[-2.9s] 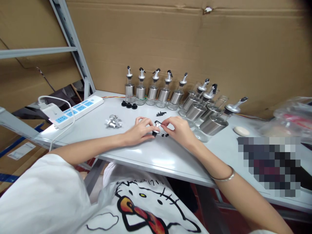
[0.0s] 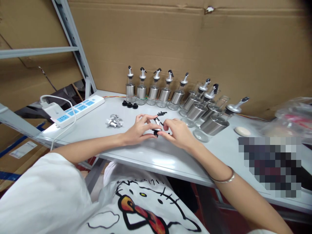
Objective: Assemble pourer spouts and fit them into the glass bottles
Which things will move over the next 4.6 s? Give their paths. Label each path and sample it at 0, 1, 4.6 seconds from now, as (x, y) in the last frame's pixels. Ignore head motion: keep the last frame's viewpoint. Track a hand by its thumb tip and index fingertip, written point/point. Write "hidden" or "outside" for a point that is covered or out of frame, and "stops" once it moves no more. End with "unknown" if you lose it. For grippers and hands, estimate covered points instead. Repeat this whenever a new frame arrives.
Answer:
silver pourer spout with black stopper: (157, 127) (153, 129) (168, 115)
black flip lever: (160, 122) hidden (180, 104)
right hand: (156, 132)/(165, 132) (159, 133)/(155, 131) (161, 133)/(172, 114)

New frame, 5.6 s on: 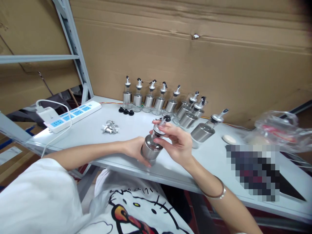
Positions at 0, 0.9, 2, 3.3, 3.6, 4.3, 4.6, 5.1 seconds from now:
silver pourer spout with black stopper: (159, 129) (165, 129) hidden (213, 107) stops
black flip lever: (166, 118) (169, 122) hidden (217, 102) stops
glass bottle with steel sleeve: (152, 148) (152, 148) hidden (202, 118) stops
silver pourer spout: (114, 129) (114, 129) (114, 129) (114, 129) (114, 129) (114, 129) (120, 125) (148, 145)
left hand: (150, 167)/(154, 151) (151, 166)/(158, 149) (153, 157)/(158, 149) (153, 156)/(157, 150) (152, 149)/(155, 145) (114, 130)/(123, 122) (126, 129)/(130, 123) (153, 143)/(148, 141)
right hand: (155, 141)/(158, 131) (161, 144)/(157, 133) unknown

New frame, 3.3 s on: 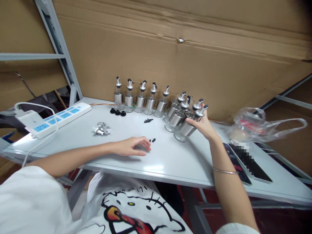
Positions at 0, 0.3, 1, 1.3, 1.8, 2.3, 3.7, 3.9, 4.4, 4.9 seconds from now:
silver pourer spout: (106, 131) (106, 131) (106, 131) (111, 126) (139, 144) (141, 140) (140, 146) (141, 145) stops
left hand: (145, 155)/(149, 149) (144, 148)/(147, 144) (106, 131)/(115, 124) (118, 130)/(122, 124) (145, 142)/(140, 141) (144, 136)/(142, 145) (143, 160)/(145, 150) (144, 155)/(144, 150) (144, 154)/(145, 149) (143, 151)/(145, 149)
right hand: (185, 119)/(199, 100) (205, 114)/(209, 99) (133, 176)/(131, 157) (134, 174)/(131, 159) (142, 146)/(143, 142) (148, 137)/(143, 136) (144, 140)/(143, 139) (145, 139)/(144, 139) (152, 141)/(150, 141) (151, 140)/(149, 141)

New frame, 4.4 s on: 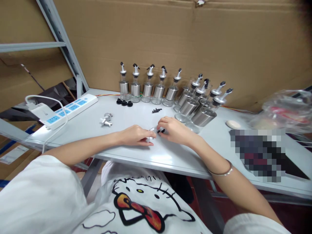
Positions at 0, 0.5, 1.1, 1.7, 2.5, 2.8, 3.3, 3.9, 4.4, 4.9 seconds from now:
silver pourer spout: (151, 136) (150, 136) (150, 136) (150, 136) (151, 137) (151, 138) (151, 139) (151, 140) (152, 140) (155, 129)
left hand: (153, 146)/(153, 140) (151, 142)/(153, 140) (149, 141)/(153, 140) (149, 142)/(152, 141) (150, 144)/(152, 143) (150, 144)/(152, 142) (152, 150)/(153, 143) (150, 154)/(152, 144) (151, 153)/(152, 145) (149, 143)/(153, 129)
right hand: (160, 132)/(158, 132) (160, 131)/(158, 132) (156, 129)/(156, 130) (155, 130)/(155, 131) (157, 132)/(146, 132) (157, 132)/(150, 134) (157, 133)/(149, 135) (157, 134)/(146, 133) (158, 136)/(152, 137) (157, 123)/(152, 124)

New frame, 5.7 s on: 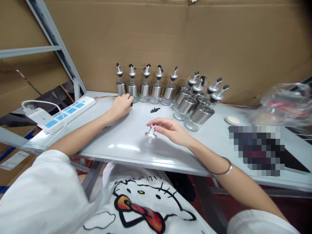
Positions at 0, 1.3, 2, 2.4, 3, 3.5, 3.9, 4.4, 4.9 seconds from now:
silver pourer spout: (151, 133) (153, 124) (151, 126) (150, 128) (151, 130) (148, 131) (150, 132) (149, 127) (151, 125)
black rubber stopper: (131, 104) (145, 126) (145, 126) (145, 127) (147, 130) (144, 131) (146, 131) (144, 126) (149, 124)
left hand: (130, 105)/(132, 103) (142, 130)/(146, 125) (145, 130)/(146, 127) (145, 128)/(145, 128) (146, 133)/(149, 133) (149, 130)/(144, 131) (151, 135)/(144, 132) (148, 129)/(143, 127) (148, 128)/(146, 124)
right hand: (153, 127)/(148, 127) (155, 127)/(159, 125) (153, 129)/(153, 128) (151, 130)/(153, 132) (151, 131)/(154, 137) (150, 133)/(153, 135) (149, 132)/(154, 139) (149, 129)/(152, 128) (151, 130)/(151, 122)

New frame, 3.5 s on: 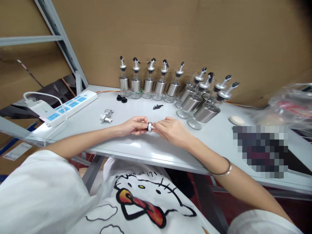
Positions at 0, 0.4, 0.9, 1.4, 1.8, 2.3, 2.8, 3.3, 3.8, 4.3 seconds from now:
silver pourer spout: (151, 127) (152, 128) (152, 124) (154, 121) (153, 125) (152, 129) (153, 131) (152, 133) (151, 138) (152, 138)
black rubber stopper: (147, 127) (149, 127) (148, 123) (152, 120) (152, 123) (152, 127) (152, 128) (152, 129) (151, 133) (151, 133)
left hand: (152, 127)/(146, 127) (154, 131)/(146, 129) (151, 125)/(145, 123) (151, 124)/(149, 120) (151, 126)/(148, 118) (152, 130)/(150, 123) (152, 131)/(151, 124) (152, 133)/(149, 125) (149, 138)/(148, 129) (149, 139)/(148, 131)
right hand: (153, 130)/(155, 132) (152, 129)/(157, 136) (152, 126)/(155, 125) (154, 126)/(154, 119) (154, 127)/(152, 120) (153, 130)/(152, 125) (155, 134)/(152, 126) (154, 134)/(152, 128) (153, 139)/(155, 135) (152, 139)/(155, 136)

